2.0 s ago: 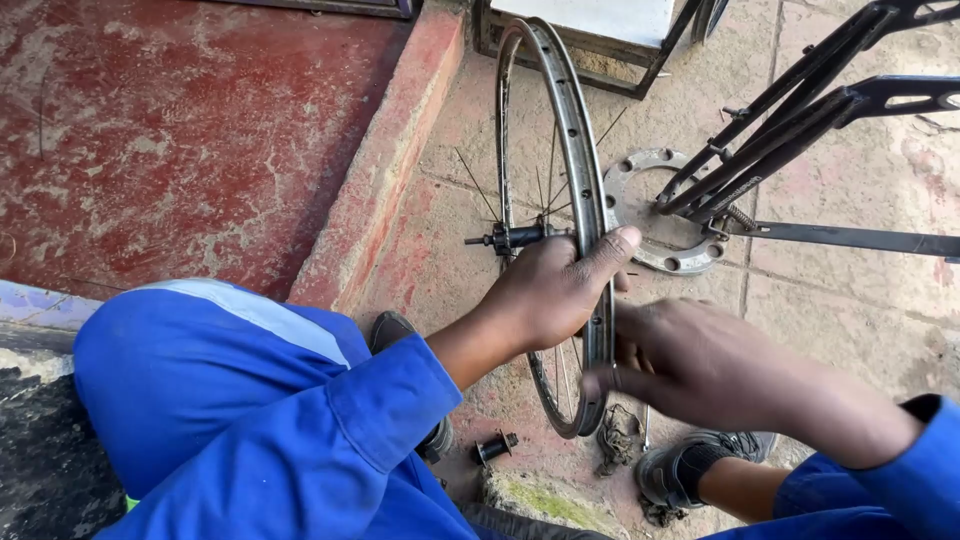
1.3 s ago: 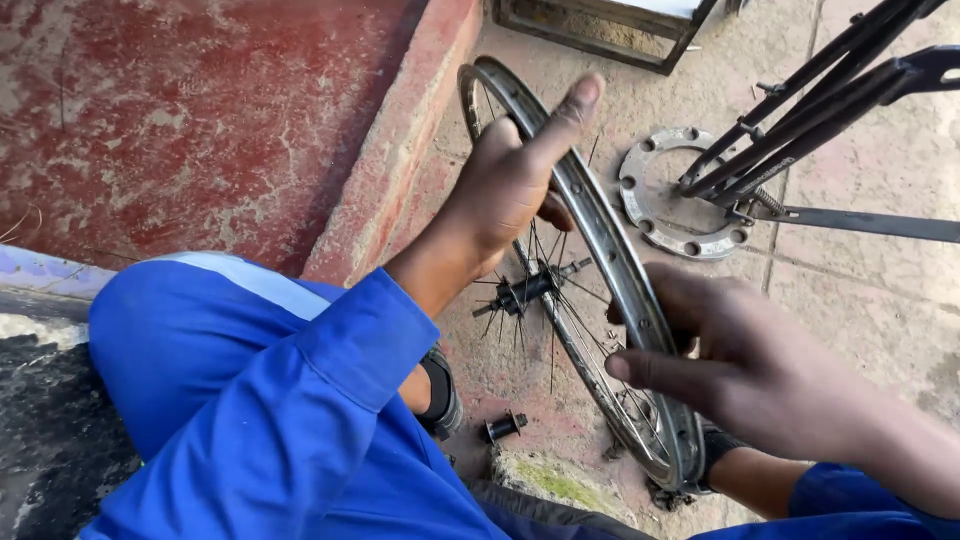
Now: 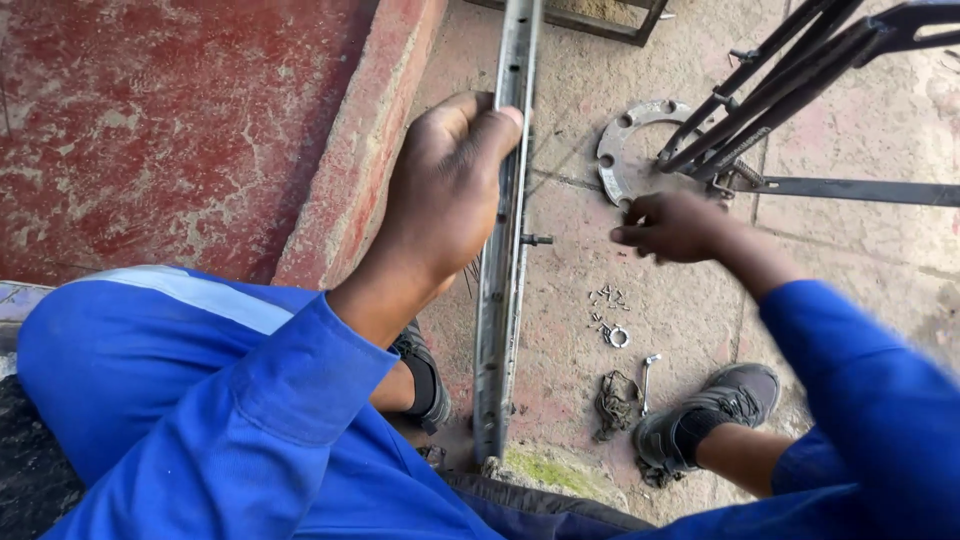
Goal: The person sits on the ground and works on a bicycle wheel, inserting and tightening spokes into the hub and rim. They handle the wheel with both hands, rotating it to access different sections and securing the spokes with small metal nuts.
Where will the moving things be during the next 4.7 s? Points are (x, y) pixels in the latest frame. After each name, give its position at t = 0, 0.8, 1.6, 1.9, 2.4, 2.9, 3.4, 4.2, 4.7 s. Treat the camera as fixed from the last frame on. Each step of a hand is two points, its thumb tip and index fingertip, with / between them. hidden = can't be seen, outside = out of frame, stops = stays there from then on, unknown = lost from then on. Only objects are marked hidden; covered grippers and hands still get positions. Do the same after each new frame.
spoked bicycle wheel with silver rim and black hub: (504, 237) (475, 200) (525, 174) (538, 172) (535, 184) (537, 191) (564, 211) (538, 191) (540, 197)
left hand: (512, 113)/(501, 152) outside (501, 156)/(482, 146) (543, 171)/(528, 168) (528, 167)/(521, 174) (533, 180)/(528, 183) (571, 200)/(526, 213) (556, 177)/(512, 199) (545, 190)/(537, 196)
right hand: (612, 237)/(628, 240) (545, 191)/(545, 200) (612, 165)/(614, 164) (604, 160)/(611, 155) (600, 157)/(609, 177) (636, 141)/(648, 160) (636, 182)/(636, 178) (650, 211)/(653, 213) (630, 166)/(637, 181)

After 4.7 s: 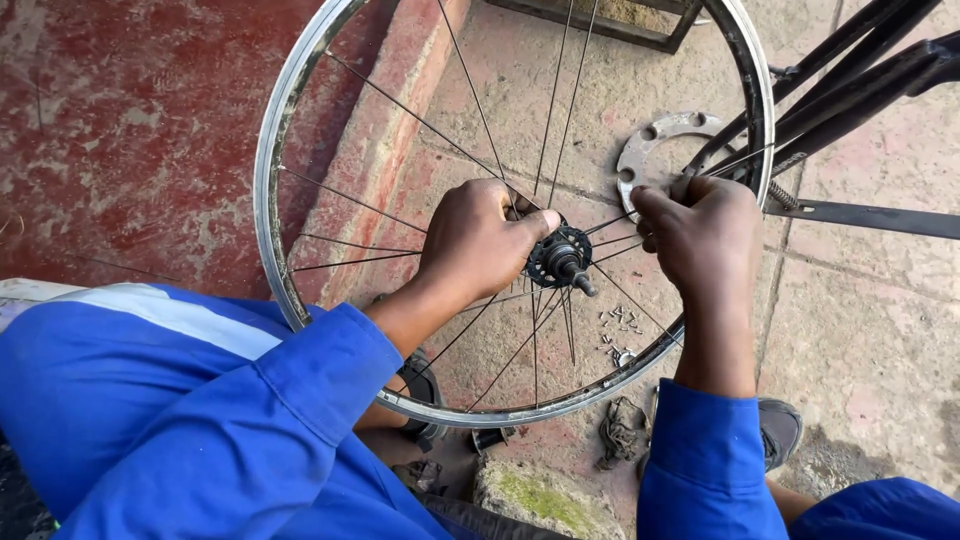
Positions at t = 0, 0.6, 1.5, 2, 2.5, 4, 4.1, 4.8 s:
spoked bicycle wheel with silver rim and black hub: (537, 228) (543, 233) (550, 239) (560, 241) (513, 204) (544, 246) (547, 249) (550, 262)
left hand: (539, 224)/(533, 228) (557, 216)/(520, 237) (552, 217)/(519, 238) (550, 217)/(524, 233) (528, 183)/(503, 200) (564, 238)/(542, 247) (566, 241)/(543, 251) (570, 256)/(551, 257)
right hand: (638, 198)/(645, 214) (631, 223)/(640, 216) (633, 239)/(641, 238) (581, 255)/(655, 248) (722, 273)/(737, 280) (650, 217)/(667, 192) (651, 195)/(680, 151) (573, 202)/(579, 175)

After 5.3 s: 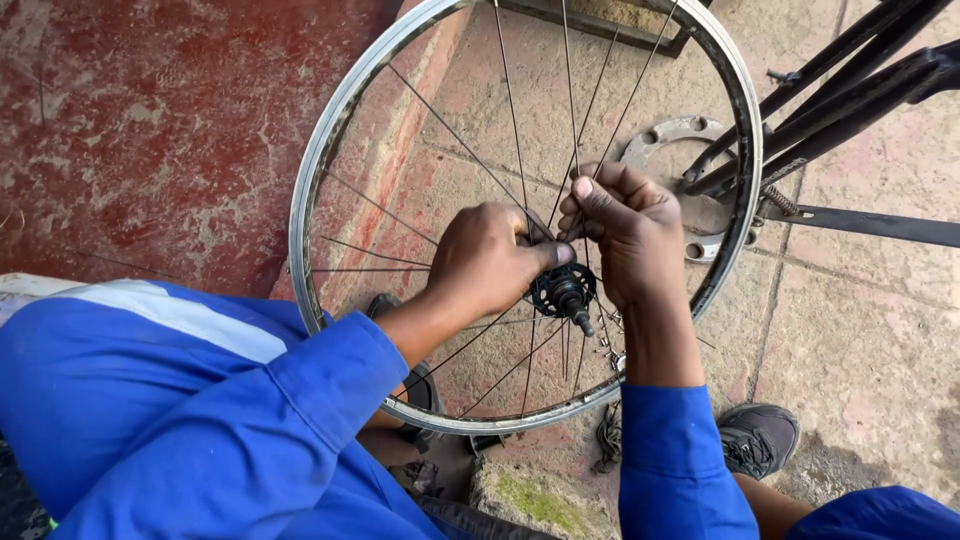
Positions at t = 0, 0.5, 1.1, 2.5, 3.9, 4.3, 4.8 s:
spoked bicycle wheel with silver rim and black hub: (540, 247) (529, 206) (542, 220) (520, 213) (512, 238) (494, 250) (500, 249)
left hand: (560, 251)/(542, 250) (537, 198)/(529, 235) (486, 81)/(519, 185) (487, 182)/(495, 202) (467, 154)/(461, 191) (458, 135)/(451, 188) (484, 168)/(440, 108)
right hand: (579, 180)/(584, 173) (604, 180)/(593, 176) (569, 223)/(566, 212) (569, 216)/(571, 202) (571, 231)/(568, 225) (556, 235)/(552, 228) (557, 236)/(558, 219)

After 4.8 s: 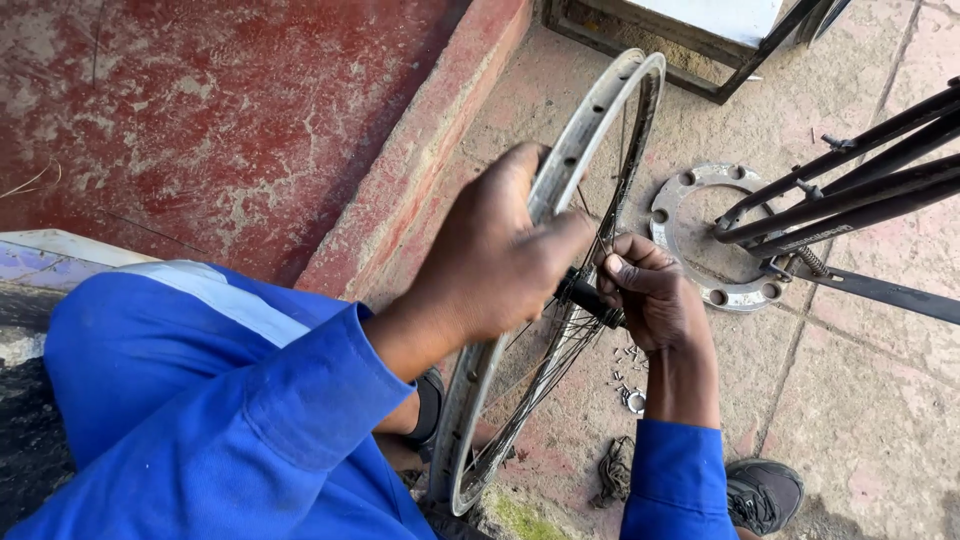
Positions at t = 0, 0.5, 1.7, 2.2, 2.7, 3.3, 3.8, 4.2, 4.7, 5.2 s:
spoked bicycle wheel with silver rim and black hub: (561, 282) (605, 275) (600, 279) (597, 282) (594, 284) (593, 287) (594, 279) (600, 279) (622, 277) (623, 288)
left hand: (584, 213)/(532, 141) (623, 304)/(630, 253) (632, 326)/(633, 246) (650, 301)/(658, 277) (639, 294)/(640, 268) (641, 292)/(629, 275) (641, 289)/(637, 264) (639, 292)/(647, 271) (642, 292)/(701, 294) (630, 275)/(655, 278)
right hand: (608, 273)/(612, 257) (626, 270)/(620, 249) (609, 274)/(602, 257) (595, 252)/(593, 243) (578, 257)/(580, 255) (578, 254)/(582, 257) (596, 249)/(604, 262) (611, 245)/(618, 267) (622, 267)/(619, 240) (732, 224)/(686, 211)

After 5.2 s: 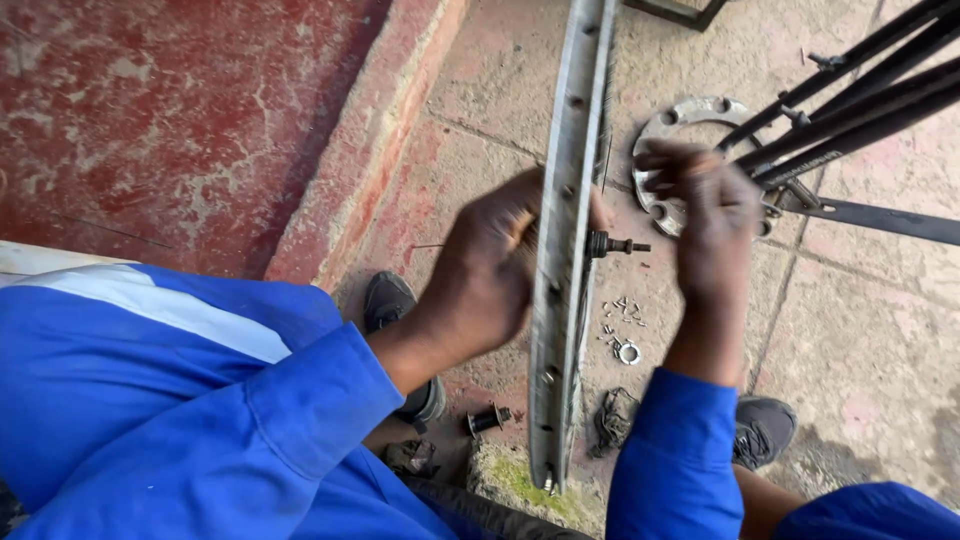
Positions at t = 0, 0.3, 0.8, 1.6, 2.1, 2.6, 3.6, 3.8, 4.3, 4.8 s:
spoked bicycle wheel with silver rim and black hub: (570, 243) (538, 274) (547, 267) (544, 270) (532, 332) (516, 339) (517, 325) stops
small metal spoke nut: hidden hidden hidden hidden (668, 155) (640, 266) (609, 261) (601, 257) hidden hidden
left hand: (578, 227)/(602, 229) (549, 204)/(575, 207) (558, 213)/(583, 235) (567, 222)/(593, 227) (592, 269)/(605, 297) (577, 286)/(608, 283) (576, 278)/(556, 325) (571, 284)/(564, 322) (581, 306)/(565, 339) (579, 299)/(575, 326)
right hand: (698, 159)/(651, 149) (685, 297)/(682, 297) (640, 339)/(641, 332) (649, 315)/(648, 317) (683, 160)/(692, 157) (668, 279)/(674, 256) (626, 267)/(684, 282) (609, 260)/(671, 267) (551, 315)/(651, 289) (568, 298)/(683, 298)

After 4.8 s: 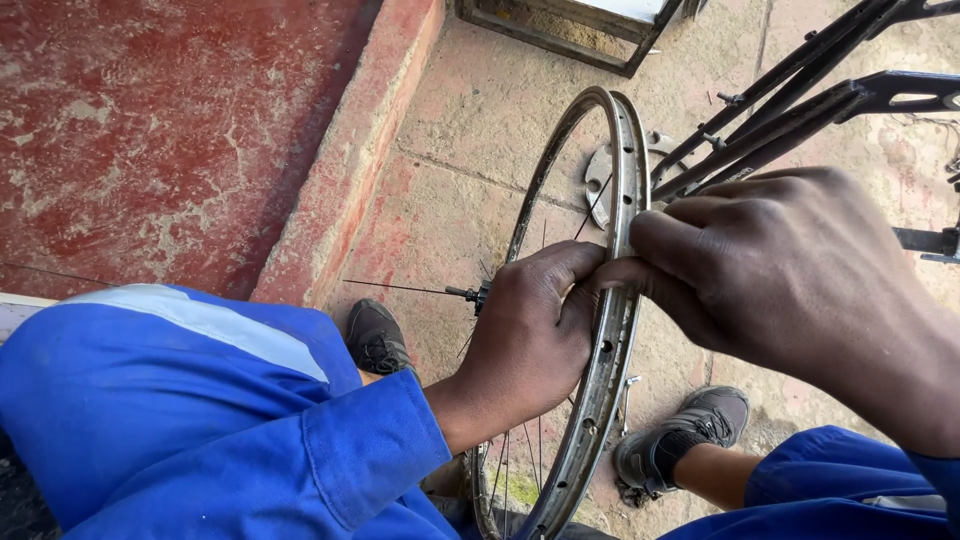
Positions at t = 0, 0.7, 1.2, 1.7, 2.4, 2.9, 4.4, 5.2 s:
spoked bicycle wheel with silver rim and black hub: (558, 307) (557, 308) (572, 312) (594, 305) (570, 288) (570, 303) stops
left hand: (613, 275)/(610, 298) (613, 275)/(600, 307) (619, 305)/(615, 333) (596, 266)/(610, 293) (608, 249)/(614, 227) (634, 248)/(664, 225) (642, 302)/(668, 253) (646, 311)/(642, 294)
right hand: (605, 275)/(689, 267) (601, 270)/(694, 285) (608, 223)/(618, 249) (627, 226)/(614, 233) (676, 240)/(663, 241) (750, 234)/(696, 215) (665, 238)/(660, 241) (669, 233)/(658, 250)

